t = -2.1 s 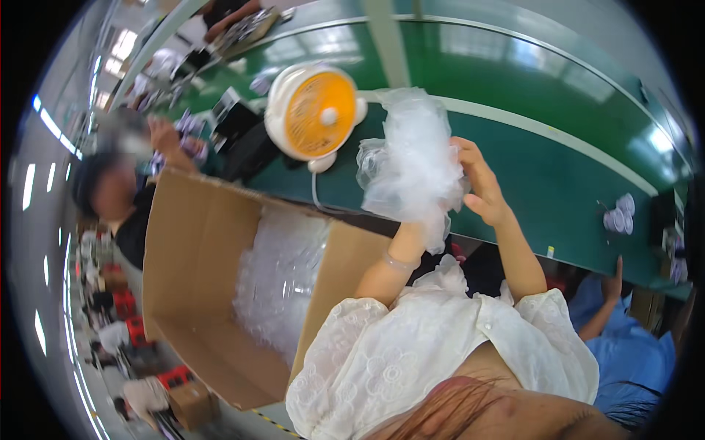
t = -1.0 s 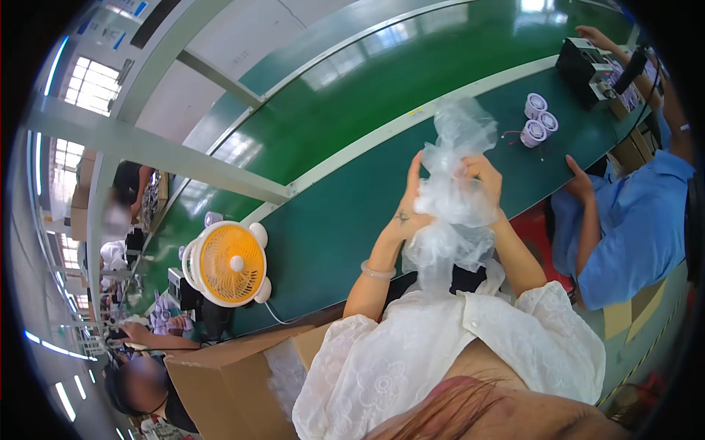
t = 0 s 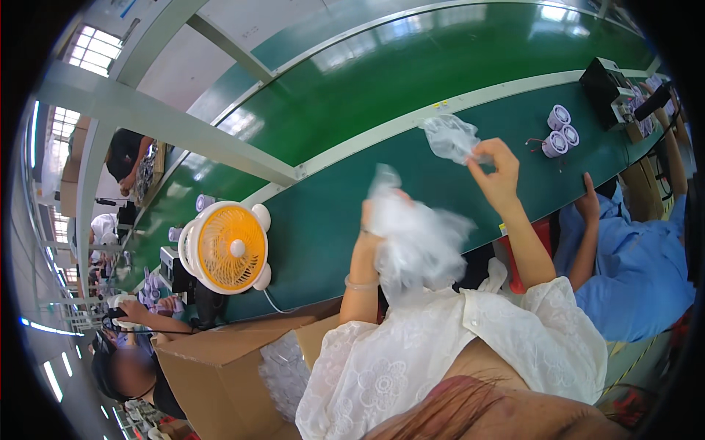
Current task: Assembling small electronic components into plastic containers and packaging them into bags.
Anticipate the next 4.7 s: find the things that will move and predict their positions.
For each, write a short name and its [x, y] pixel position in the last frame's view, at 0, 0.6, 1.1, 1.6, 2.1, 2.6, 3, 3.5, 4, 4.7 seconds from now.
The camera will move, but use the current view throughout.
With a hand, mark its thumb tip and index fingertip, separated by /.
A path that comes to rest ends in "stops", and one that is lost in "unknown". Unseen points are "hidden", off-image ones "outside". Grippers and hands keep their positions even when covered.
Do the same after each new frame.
bundle of clear plastic bags: [416, 240] [436, 203] [447, 202] [429, 179] [415, 170] [427, 174] [405, 165] [434, 169] [408, 176] [423, 178]
left hand: [399, 218]/[402, 193] [415, 207]/[414, 187] [437, 195]/[442, 178] [421, 169]/[424, 164] [396, 168]/[405, 158] [418, 183]/[415, 166] [375, 171]/[401, 154] [416, 188]/[419, 171] [376, 184]/[394, 169] [414, 191]/[403, 176]
right hand: [470, 159]/[475, 152] [467, 164]/[465, 155] [457, 174]/[456, 167] [440, 197]/[438, 192] [423, 201]/[424, 180] [434, 188]/[439, 182] [416, 223]/[417, 195] [437, 182]/[440, 177] [415, 227]/[419, 210] [421, 225]/[433, 213]

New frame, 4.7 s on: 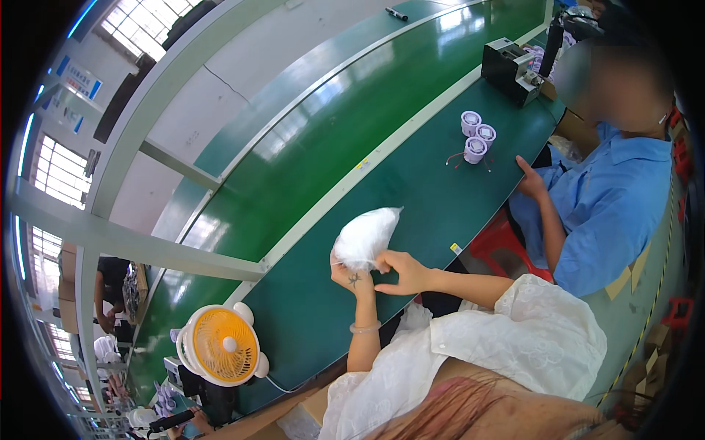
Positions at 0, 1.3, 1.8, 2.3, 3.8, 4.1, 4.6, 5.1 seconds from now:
bundle of clear plastic bags: [365, 236] [435, 250] [476, 267] [493, 293] hidden hidden hidden hidden
left hand: [362, 251]/[348, 241] [432, 278]/[432, 278] [471, 309]/[481, 284] [480, 298]/[487, 297] outside outside outside outside
right hand: [378, 277]/[384, 263] [444, 258]/[453, 256] [477, 296]/[488, 275] [490, 329]/[502, 311] [590, 397]/[602, 369] [601, 398]/[590, 408] [597, 414]/[587, 431] [545, 366]/[525, 382]

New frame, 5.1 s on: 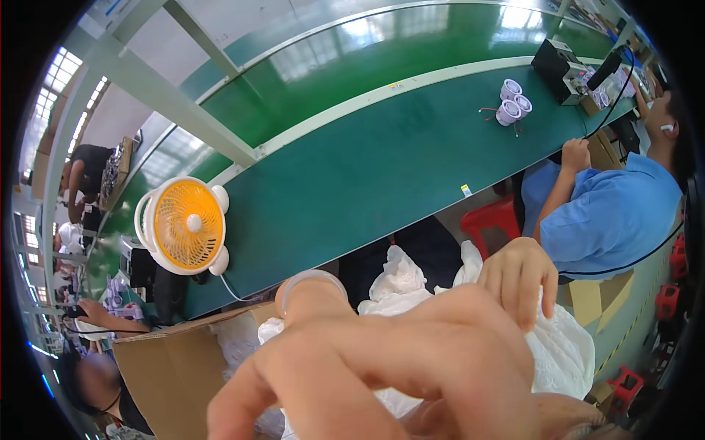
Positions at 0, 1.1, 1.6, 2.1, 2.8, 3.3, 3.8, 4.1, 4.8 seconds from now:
bunch of clear plastic cups: hidden hidden hidden hidden hidden hidden [299, 370] [293, 377] [300, 355]
bunch of clear plastic cups: hidden hidden hidden hidden hidden [290, 315] [268, 345] [274, 346] [261, 328]
left hand: [438, 418]/[504, 439] [339, 225]/[332, 214] [298, 381]/[294, 373] [288, 363]/[275, 372] [296, 378]/[279, 374] [305, 387]/[301, 390] [317, 364]/[296, 381] [309, 369]/[295, 377] [301, 361]/[293, 357]
right hand: [555, 318]/[531, 331] [432, 180]/[431, 174] [430, 173]/[424, 166] [358, 228]/[350, 225] [295, 343]/[299, 351] [284, 322]/[281, 324] [263, 344]/[260, 345] [268, 348]/[268, 349] [251, 321]/[247, 327]

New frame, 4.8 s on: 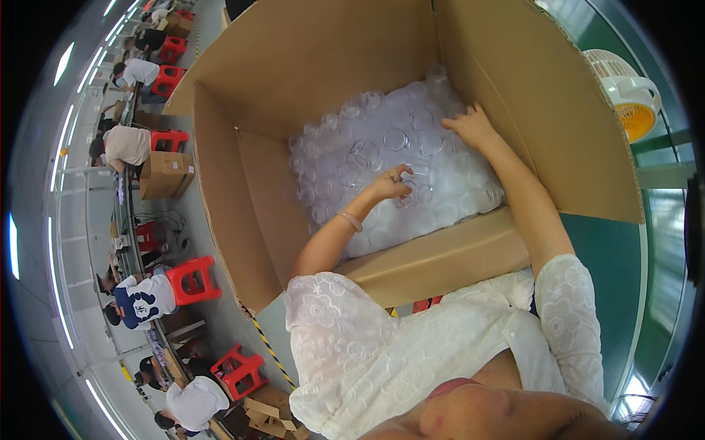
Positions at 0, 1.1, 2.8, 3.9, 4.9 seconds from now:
bunch of clear plastic cups: [414, 187] [406, 171] [598, 189] [598, 229] [598, 229]
bunch of clear plastic cups: [443, 139] [439, 142] [613, 216] [622, 241] [622, 241]
left hand: [409, 191]/[409, 175] [406, 186]/[412, 178] [585, 190]/[594, 185] [357, 150]/[345, 134] [372, 203]/[362, 192]
right hand: [456, 131]/[446, 124] [441, 145]/[427, 141] [608, 231]/[613, 219] [467, 213]/[451, 188] [418, 163]/[413, 155]

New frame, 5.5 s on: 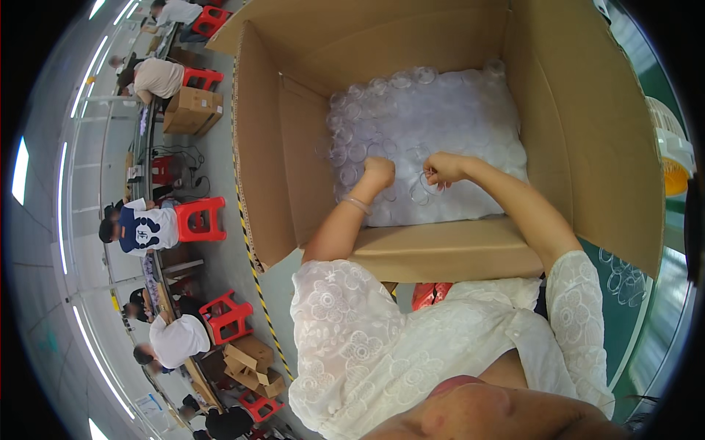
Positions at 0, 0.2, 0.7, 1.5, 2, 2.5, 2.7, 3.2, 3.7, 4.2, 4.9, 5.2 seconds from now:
bunch of clear plastic cups: [381, 156] [379, 159] [397, 151] [399, 150] [350, 171] [338, 163] [342, 155] [338, 144] [339, 145] [347, 209] [590, 304] [601, 283]
bunch of clear plastic cups: [425, 179] [421, 174] [434, 136] [456, 135] [459, 141] [457, 145] [463, 146] [465, 145] [424, 139] [531, 351] [607, 340] [634, 294]
left hand: [383, 182]/[382, 174] [383, 174]/[385, 168] [393, 150]/[389, 133] [392, 147]/[391, 135] [348, 170]/[355, 167] [337, 163]/[340, 157] [341, 156]/[343, 149] [344, 144]/[343, 140] [332, 150]/[331, 142] [356, 308]/[369, 310] [588, 322]/[590, 323] [600, 297]/[607, 300]
right hand: [431, 183]/[435, 182] [427, 184]/[421, 185] [434, 131]/[427, 127] [450, 134]/[446, 127] [454, 141]/[448, 135] [450, 149]/[444, 144] [457, 151]/[451, 146] [457, 149]/[450, 144] [424, 140]/[422, 135] [515, 361]/[510, 357] [604, 334]/[604, 335] [623, 295]/[628, 285]

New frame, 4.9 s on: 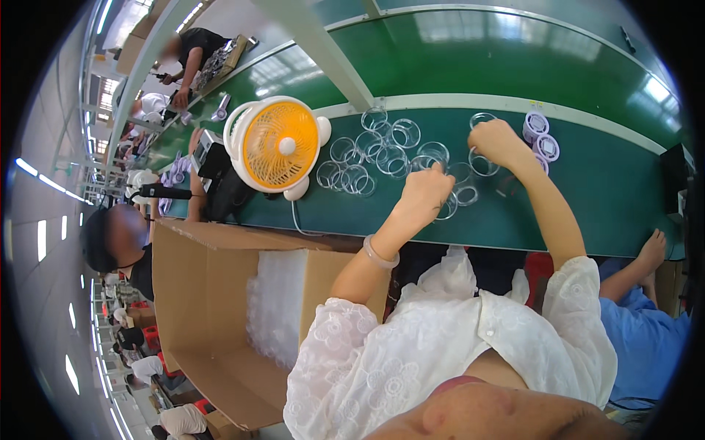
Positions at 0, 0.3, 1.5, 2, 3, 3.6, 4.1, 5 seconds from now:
bunch of clear plastic cups: [441, 181] [425, 165] [411, 189] [391, 173] [404, 192] stops
bunch of clear plastic cups: [484, 145] [430, 116] [423, 119] stops
clear plastic cup: hidden hidden [432, 196] [415, 177] [500, 167] [490, 149] [495, 156] [499, 149]
purple component with wires: [546, 148] [546, 148] [546, 148] [546, 148] [571, 137] [538, 124] [539, 130] [550, 129]
left hand: [441, 192]/[445, 187] [422, 175]/[427, 164] [418, 191]/[421, 173] [421, 186]/[414, 162] [513, 190]/[498, 148] [501, 162]/[476, 128] [508, 175]/[484, 139] [508, 166]/[489, 141]
right hand: [480, 151]/[481, 149] [435, 132]/[424, 127] [446, 190]/[442, 156] [440, 193]/[431, 176] [556, 145]/[566, 117] [563, 124]/[540, 103] [555, 124]/[542, 108] [555, 126]/[552, 114]

